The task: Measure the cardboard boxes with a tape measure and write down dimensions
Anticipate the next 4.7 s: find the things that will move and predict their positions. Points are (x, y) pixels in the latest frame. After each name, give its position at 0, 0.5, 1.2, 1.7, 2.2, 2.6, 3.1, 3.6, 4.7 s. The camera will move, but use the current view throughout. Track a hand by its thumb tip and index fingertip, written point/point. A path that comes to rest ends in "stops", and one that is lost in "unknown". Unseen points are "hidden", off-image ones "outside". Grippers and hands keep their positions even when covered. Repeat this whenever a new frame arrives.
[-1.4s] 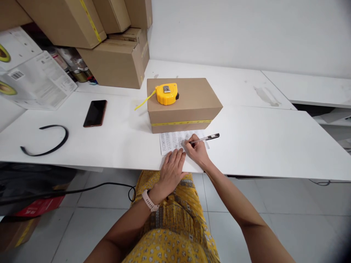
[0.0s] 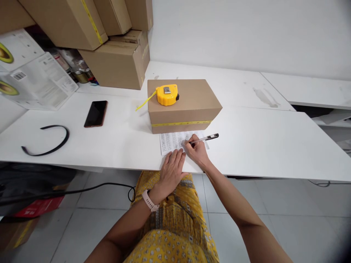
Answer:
black and clear pen: (203, 139) (222, 147) (236, 161) stops
yellow tape measure: (167, 94) (167, 94) (183, 102) (153, 85) (132, 95) (132, 95) (206, 187) (204, 163) (146, 119)
cardboard box with yellow tape stripe: (183, 106) (183, 106) (183, 106) (183, 106) (183, 106) (183, 106) (183, 106) (183, 106) (198, 108)
left hand: (188, 170)/(184, 153) (184, 179)/(183, 163) (191, 100)/(184, 88) (161, 70)/(158, 80) (139, 84)/(139, 90) (139, 81)/(139, 89) (219, 184)/(208, 166) (218, 149)/(213, 154) (155, 117)/(151, 107)
right hand: (186, 142)/(191, 144) (228, 142)/(223, 138) (249, 120)/(240, 115) (234, 78)/(237, 91) (210, 98)/(213, 101) (210, 97)/(216, 105) (199, 77)/(198, 87) (189, 84)/(194, 91) (231, 80)/(224, 89)

